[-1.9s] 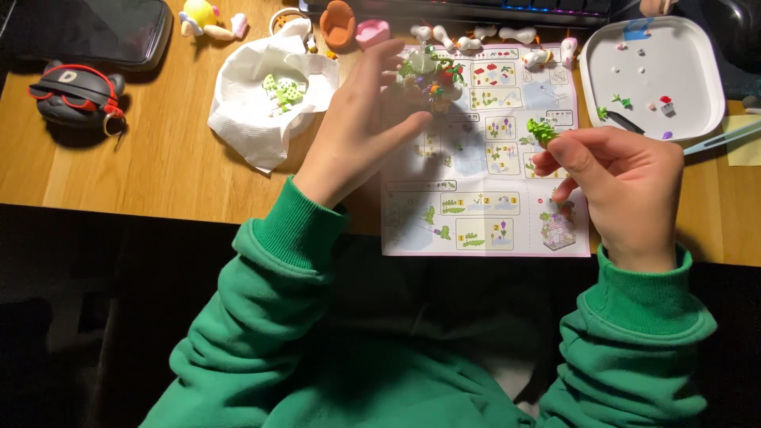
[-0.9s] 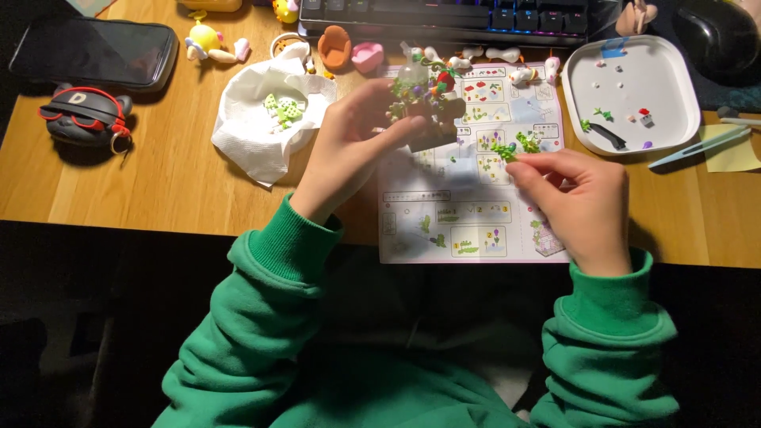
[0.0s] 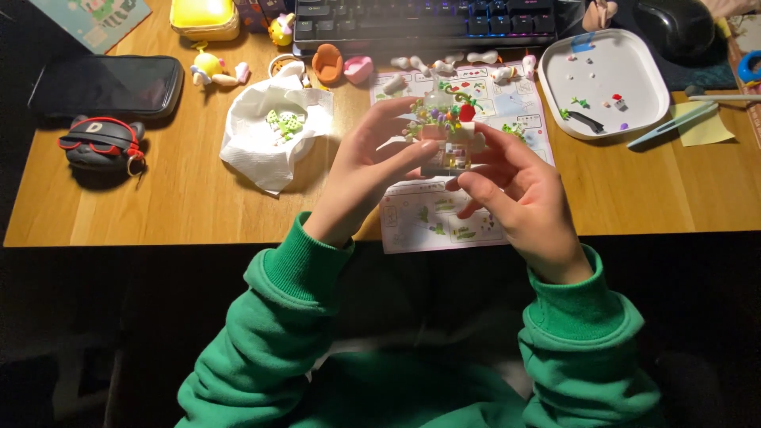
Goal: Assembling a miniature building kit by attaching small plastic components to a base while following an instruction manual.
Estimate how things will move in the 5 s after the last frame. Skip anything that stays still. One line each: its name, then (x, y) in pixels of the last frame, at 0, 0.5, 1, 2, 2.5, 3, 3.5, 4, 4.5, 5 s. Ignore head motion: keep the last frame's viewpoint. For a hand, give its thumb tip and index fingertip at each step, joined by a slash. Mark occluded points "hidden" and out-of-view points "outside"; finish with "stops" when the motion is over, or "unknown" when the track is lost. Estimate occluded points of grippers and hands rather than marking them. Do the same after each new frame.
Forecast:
miniature brick house with plants: (446, 137) (437, 115) (412, 121) (361, 105) (365, 113) (365, 121) (366, 118) (364, 118) (367, 119) (371, 111)
green leafy sprig with purple bud: (485, 145) (485, 145) (485, 145) (479, 147) (488, 145) (503, 146) (523, 153) (528, 144) (528, 151) (533, 157)
left hand: (434, 147)/(424, 105) (435, 150)/(417, 97) (386, 125)/(424, 116) (354, 117)/(377, 112) (359, 125)/(344, 89) (361, 129)/(343, 92) (360, 131)/(343, 93) (362, 132)/(338, 88) (362, 132)/(341, 92) (380, 132)/(372, 116)
right hand: (464, 177)/(468, 124) (426, 183)/(456, 131) (499, 163)/(503, 137) (489, 154)/(493, 149) (496, 152)/(502, 148) (509, 156)/(517, 152) (536, 163)/(543, 159) (539, 160)/(542, 154) (532, 163)/(543, 158) (533, 168)/(547, 151)

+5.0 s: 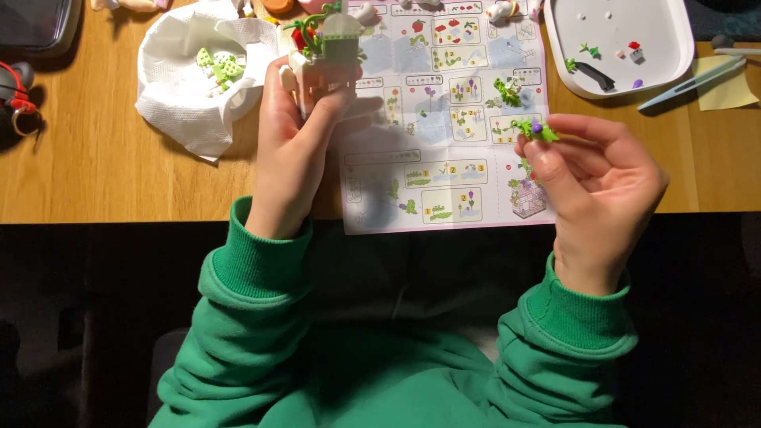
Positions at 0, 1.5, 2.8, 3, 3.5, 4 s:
miniature brick house with plants: (327, 59) (380, 48) (346, 66) (340, 63) (317, 54) (293, 40)
green leafy sprig with purple bud: (534, 130) (507, 138) (517, 134) (523, 134) (516, 134) (508, 129)
left hand: (341, 90)/(329, 67) (378, 93)/(342, 24) (358, 105)/(325, 49) (356, 113)/(321, 54) (346, 92)/(296, 34) (346, 86)/(272, 26)
right hand: (531, 142)/(551, 121) (513, 153)/(523, 129) (531, 148)/(537, 129) (536, 147)/(543, 130) (523, 147)/(527, 128) (516, 140)/(520, 125)

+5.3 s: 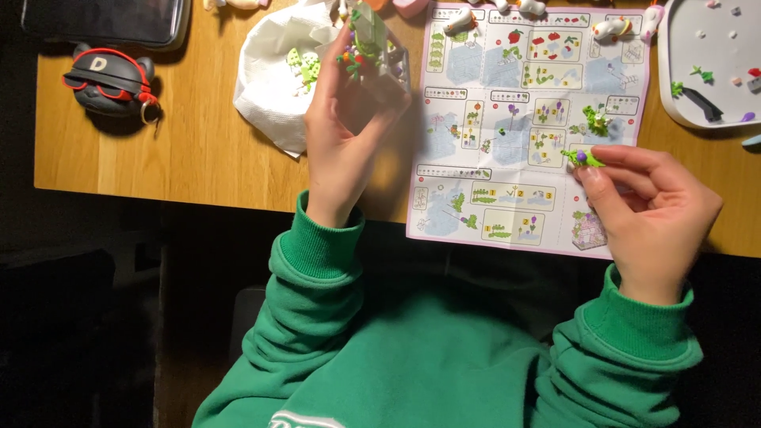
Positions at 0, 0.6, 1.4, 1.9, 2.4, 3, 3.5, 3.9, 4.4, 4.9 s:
miniature brick house with plants: (371, 53) (381, 57) (391, 61) (395, 61) (396, 63) (398, 62) stops
left hand: (407, 98)/(350, 24) (413, 99)/(366, 27) (416, 99)/(378, 33) (415, 100)/(381, 33) stops

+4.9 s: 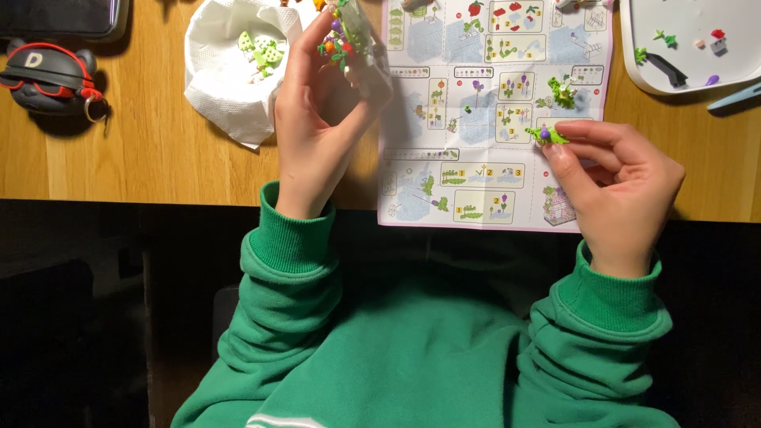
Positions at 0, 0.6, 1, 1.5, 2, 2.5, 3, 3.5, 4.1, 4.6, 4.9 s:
miniature brick house with plants: (354, 48) (354, 49) (355, 49) (345, 45) (329, 42) (299, 45) (307, 50) (308, 50) (312, 52) (318, 54) (386, 39)
green leafy sprig with purple bud: (546, 136) (545, 135) (546, 135) (546, 134) (547, 133) (546, 132) (548, 133) (547, 133) (548, 135) (546, 139) (571, 148)
left hand: (371, 82)/(334, 11) (373, 85)/(334, 12) (373, 83)/(334, 10) (378, 85)/(324, 21) (336, 87)/(323, 19) (294, 93)/(289, 18) (290, 94)/(291, 24) (288, 86)/(294, 25) (298, 81)/(301, 26) (308, 83)/(303, 29) (373, 79)/(366, 10)
right hand: (548, 144)/(562, 129) (546, 144)/(561, 129) (547, 144)/(562, 129) (547, 143)/(561, 128) (546, 142)/(562, 126) (547, 141)/(562, 128) (548, 141)/(563, 127) (547, 141)/(563, 128) (549, 144)/(563, 129) (549, 148)/(563, 132) (576, 156)/(590, 139)

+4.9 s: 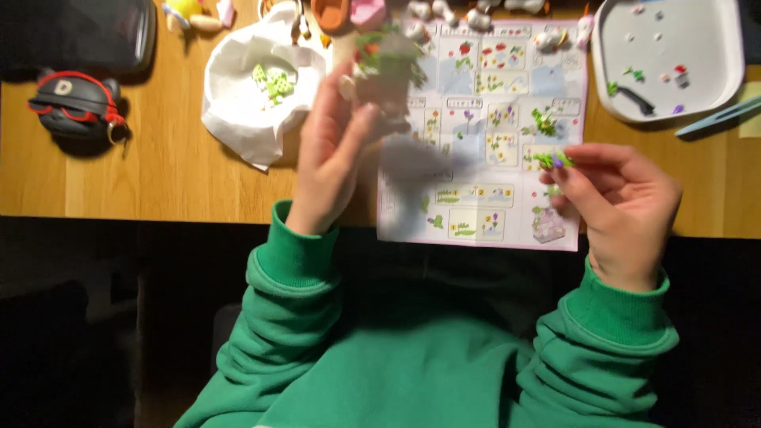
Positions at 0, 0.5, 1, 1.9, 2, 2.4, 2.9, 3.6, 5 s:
miniature brick house with plants: (383, 77) (473, 136) (468, 136) (383, 85) (373, 79) (365, 77) (371, 80) (403, 108) (362, 81)
green leafy sprig with purple bud: (553, 160) (515, 165) (515, 146) (505, 150) (509, 148) (540, 151) (540, 155) (530, 162) (523, 151)
left hand: (373, 111)/(364, 55) (457, 167)/(459, 98) (448, 169)/(452, 104) (376, 124)/(359, 69) (366, 119)/(349, 68) (357, 111)/(349, 64) (365, 119)/(355, 70) (391, 145)/(380, 86) (358, 120)/(335, 74)
right hand: (558, 167)/(569, 152) (533, 167)/(539, 147) (524, 157)/(533, 137) (510, 164)/(522, 148) (515, 162)/(527, 146) (546, 157)/(557, 143) (548, 162)/(558, 149) (541, 168)/(545, 158) (528, 162)/(538, 140)

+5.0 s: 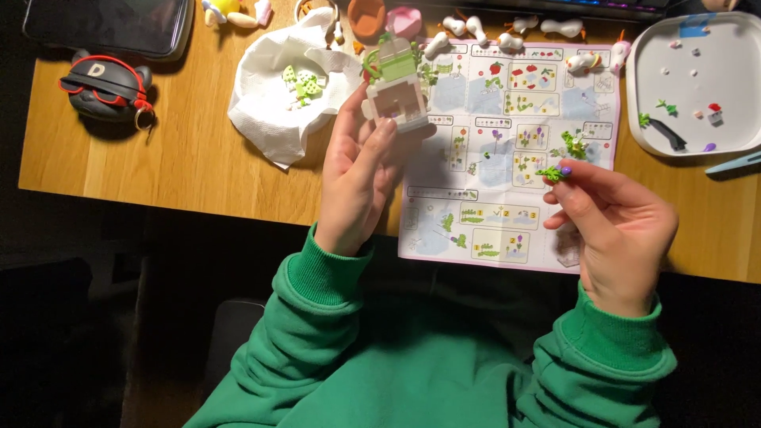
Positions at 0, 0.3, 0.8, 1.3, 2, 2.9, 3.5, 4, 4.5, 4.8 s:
miniature brick house with plants: (397, 88) (399, 86) (399, 87) (401, 89) (402, 89) (405, 91) (405, 93) (411, 97) (422, 108) (451, 133)
green leafy sprig with purple bud: (553, 174) (555, 175) (570, 185) (552, 195) (549, 190) (561, 187) (556, 194) (552, 200) (567, 249) (555, 250)
left hand: (389, 127)/(369, 79) (390, 127)/(373, 78) (389, 129)/(374, 80) (390, 130)/(375, 80) (393, 129)/(378, 79) (394, 131)/(380, 80) (395, 131)/(381, 79) (401, 138)/(388, 80) (410, 146)/(400, 89) (433, 167)/(432, 102)
right hand: (558, 185)/(569, 164) (556, 189)/(568, 167) (569, 195)/(584, 178) (552, 208)/(567, 187) (548, 201)/(564, 184) (563, 198)/(567, 190) (556, 204)/(567, 200) (558, 220)/(574, 210) (584, 271)/(601, 272) (564, 268)/(580, 274)

